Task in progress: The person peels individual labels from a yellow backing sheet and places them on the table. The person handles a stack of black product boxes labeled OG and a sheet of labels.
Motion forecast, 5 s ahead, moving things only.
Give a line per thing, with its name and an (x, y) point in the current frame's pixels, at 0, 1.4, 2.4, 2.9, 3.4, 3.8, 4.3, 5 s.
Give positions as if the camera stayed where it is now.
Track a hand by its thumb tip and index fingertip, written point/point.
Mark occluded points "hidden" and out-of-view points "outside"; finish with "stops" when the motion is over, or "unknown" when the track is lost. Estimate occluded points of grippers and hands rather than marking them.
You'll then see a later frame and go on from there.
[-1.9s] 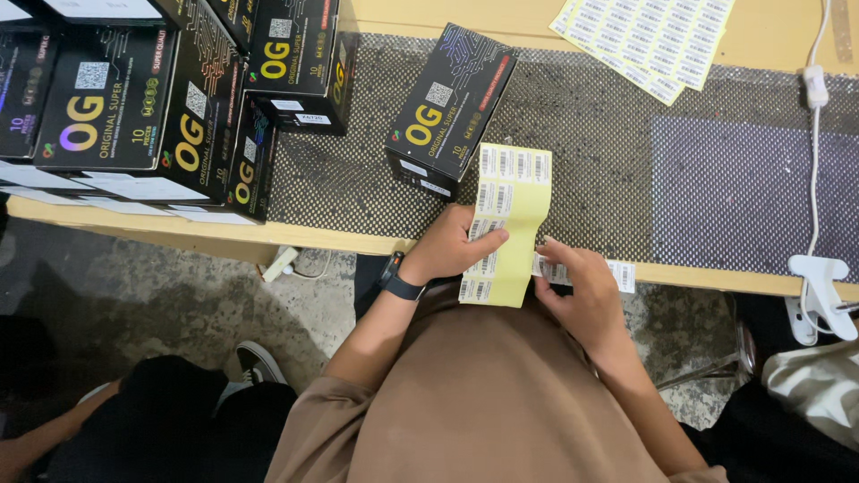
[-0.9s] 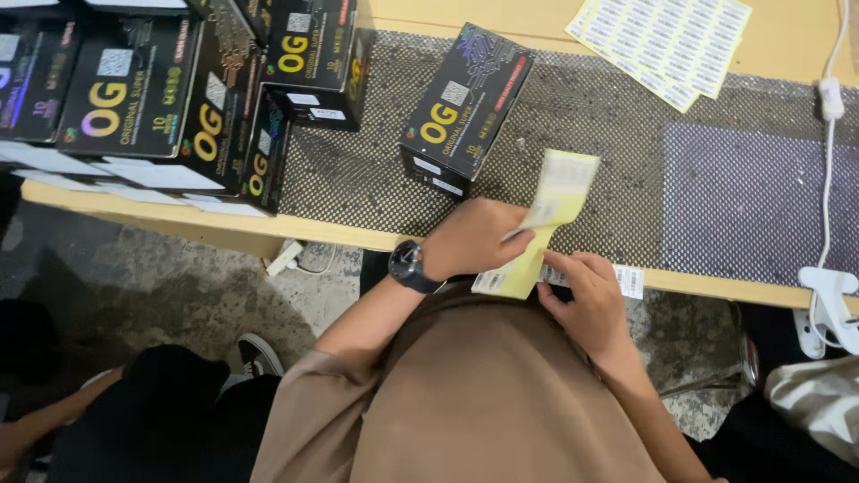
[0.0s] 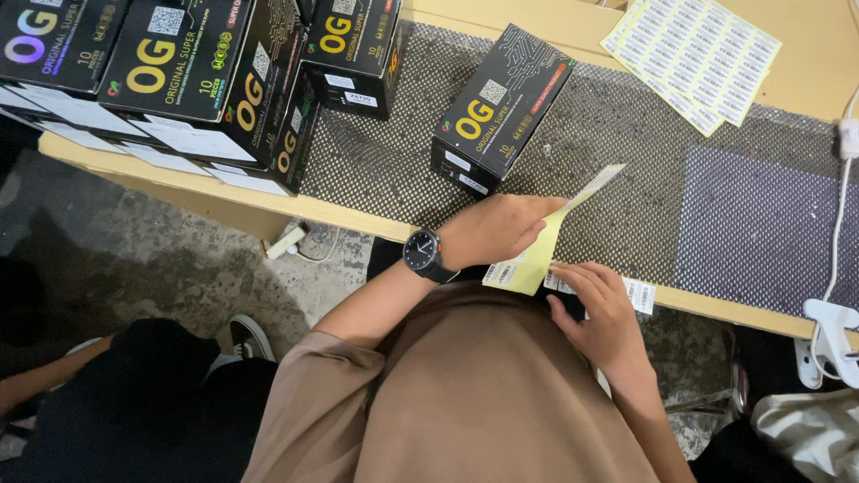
yellow label backing sheet: (546, 235) (569, 258) (546, 280) (534, 286) (497, 277) (485, 273) stops
short row of white barcode labels: hidden (583, 218) (579, 242) (593, 243) (567, 277) (554, 271) (550, 272) (543, 272)
left hand: (546, 226)/(570, 206) (591, 286)/(574, 260) (553, 249)/(552, 255) (540, 246)/(570, 251) (513, 240)/(546, 231) (503, 237)/(517, 233) stops
right hand: (550, 296)/(552, 270) (578, 270)/(608, 227) (591, 254)/(590, 237) (599, 252)/(605, 251) (568, 278)/(569, 258) (549, 275)/(553, 247) (547, 276)/(556, 245) (542, 275)/(543, 250)

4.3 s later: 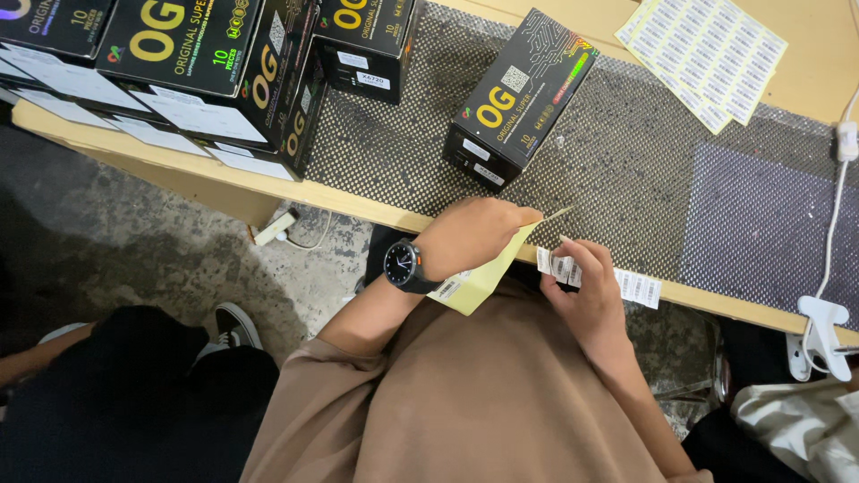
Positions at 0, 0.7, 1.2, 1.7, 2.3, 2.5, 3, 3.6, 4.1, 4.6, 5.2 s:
yellow label backing sheet: (493, 266) (494, 265) (497, 266) (497, 266) (495, 265) (496, 265) (497, 266) (497, 265) (495, 267) (500, 268) (517, 266)
short row of white barcode labels: (558, 266) (551, 265) (546, 267) (544, 272) (547, 267) (545, 267) (549, 268) (539, 271) (552, 272) (568, 273) (568, 273)
left hand: (515, 231)/(523, 229) (517, 227)/(525, 230) (513, 223)/(522, 232) (513, 225)/(520, 233) (513, 225)/(522, 230) (513, 226)/(526, 229) (515, 227)/(526, 228) (512, 227)/(523, 231) (512, 227)/(524, 229) (522, 231)/(539, 228) (534, 247)/(539, 234)
right hand: (554, 269)/(567, 238) (548, 268)/(553, 243) (540, 270)/(542, 254) (531, 276)/(544, 258) (539, 270)/(541, 247) (541, 270)/(538, 245) (546, 268)/(541, 252) (540, 271)/(534, 256) (525, 284)/(531, 255) (548, 260)/(572, 216) (553, 241)/(575, 205)

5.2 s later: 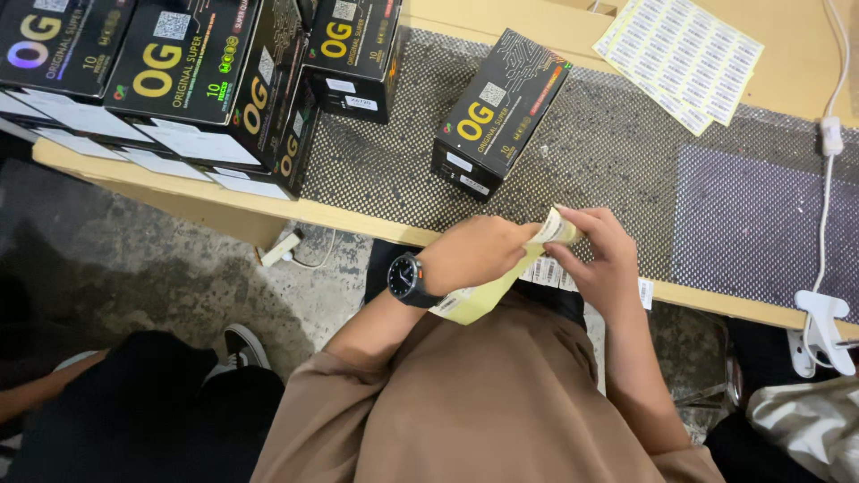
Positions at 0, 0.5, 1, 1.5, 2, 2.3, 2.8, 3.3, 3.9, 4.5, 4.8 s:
yellow label backing sheet: (510, 271) (550, 238) (534, 233) (503, 265) (498, 270) (486, 268) (429, 249) stops
short row of white barcode labels: hidden (589, 196) (556, 176) (524, 213) (528, 225) (543, 216) (517, 260) (521, 262) (515, 263) (522, 266) (522, 262)
left hand: (526, 252)/(530, 238) (528, 242)/(531, 209) (531, 239)/(515, 233) (516, 233)/(524, 224) (515, 236)/(527, 238) (496, 241)/(512, 227) (433, 230)/(445, 219) (428, 227)/(443, 218) stops
right hand: (544, 245)/(562, 208) (588, 214)/(609, 177) (573, 188)/(574, 169) (515, 226)/(520, 207) (522, 235)/(523, 217) (544, 222)/(550, 217) (514, 263)/(520, 229) (515, 264)/(527, 230) (508, 267)/(515, 242) (511, 262)/(522, 235) (519, 261)/(529, 236)

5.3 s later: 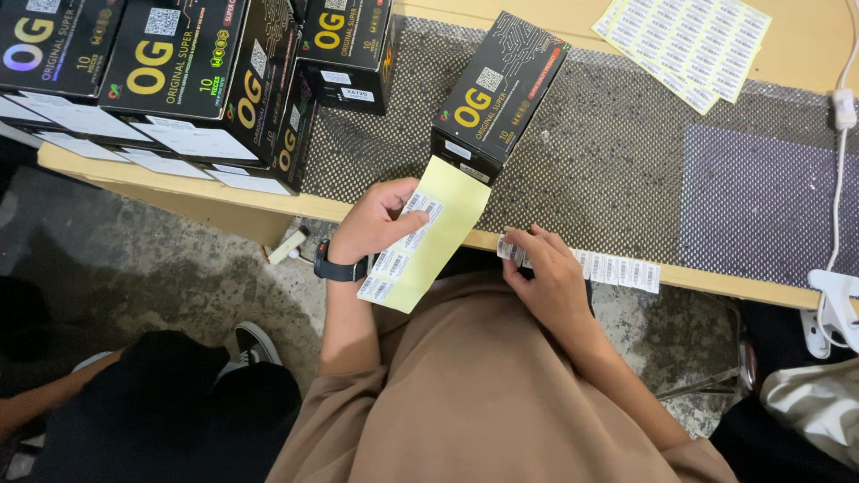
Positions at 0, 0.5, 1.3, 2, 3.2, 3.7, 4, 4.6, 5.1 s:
yellow label backing sheet: (427, 235) (430, 236) (550, 227) (528, 260) (417, 206) stops
short row of white barcode labels: (425, 207) (431, 209) (556, 196) (545, 241) (492, 245) (495, 243) (490, 244) (477, 252) (487, 243)
left hand: (430, 217)/(437, 207) (436, 217)/(444, 210) (540, 245)/(546, 215) (528, 253)/(531, 257) (393, 210)/(409, 202) (391, 208)/(405, 204) stops
right hand: (508, 253)/(507, 233) (496, 279)/(498, 249) (566, 224)/(610, 177) (538, 252)/(542, 237) (487, 247)/(493, 215) (491, 244)/(496, 209) (483, 245)/(487, 214) (466, 262)/(478, 239) (482, 248)/(481, 226)

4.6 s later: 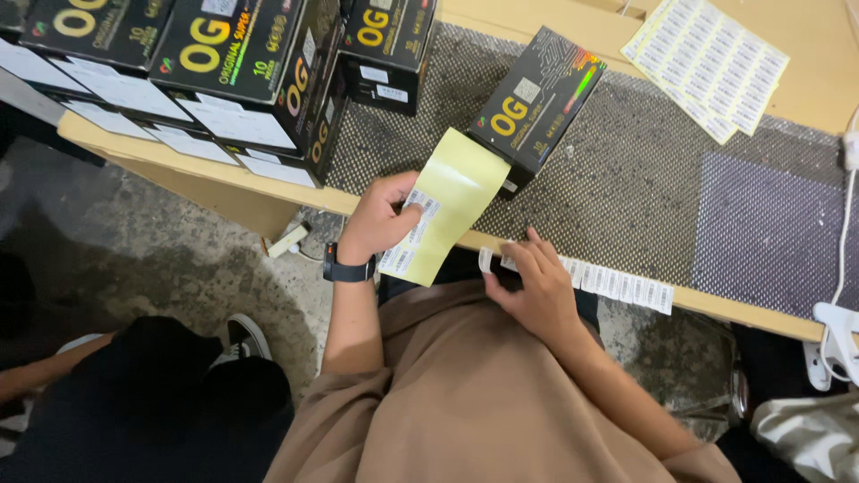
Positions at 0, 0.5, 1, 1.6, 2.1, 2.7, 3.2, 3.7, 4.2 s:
yellow label backing sheet: (446, 207) (444, 206) (445, 204) (443, 200) (442, 202) (452, 216) (471, 239) (563, 237) (566, 260)
left hand: (420, 205)/(437, 200) (418, 206)/(432, 201) (419, 203)/(433, 200) (420, 202)/(431, 199) (415, 201)/(432, 197) (429, 213)/(444, 211) (447, 239)/(450, 239) (549, 269)/(551, 256) (557, 258)/(577, 259)
right hand: (487, 269)/(502, 248) (502, 257)/(506, 235) (501, 259)/(503, 239) (497, 258)/(491, 249) (495, 261)/(489, 248) (493, 280)/(486, 240) (481, 297)/(495, 234) (527, 275)/(555, 240) (577, 265)/(584, 242)

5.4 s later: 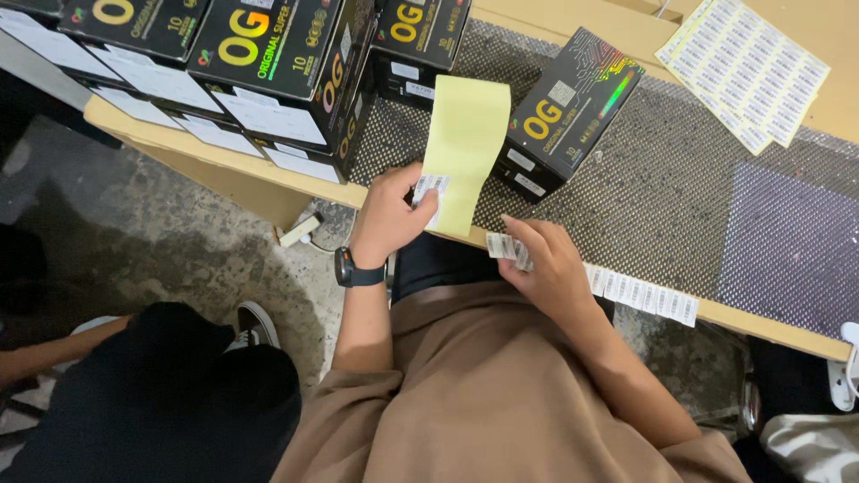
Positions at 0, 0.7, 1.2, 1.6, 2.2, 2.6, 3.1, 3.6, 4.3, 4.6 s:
yellow label backing sheet: (463, 153) (465, 151) (465, 152) (464, 152) (465, 152) (464, 151) (450, 156) (588, 239) (558, 245) (539, 236)
left hand: (436, 190)/(434, 193) (432, 191)/(424, 198) (434, 194)/(425, 199) (434, 192)/(423, 200) (432, 193)/(423, 199) (432, 192)/(427, 195) (432, 192)/(433, 187) (564, 280)/(551, 277) (561, 285)/(551, 294) (538, 280)/(531, 287)
right hand: (503, 252)/(508, 217) (507, 252)/(508, 220) (503, 255)/(505, 222) (494, 262)/(503, 221) (503, 253)/(506, 214) (504, 253)/(505, 213) (488, 269)/(490, 244) (547, 300)/(568, 276) (576, 283)/(582, 275) (562, 280)/(566, 277)

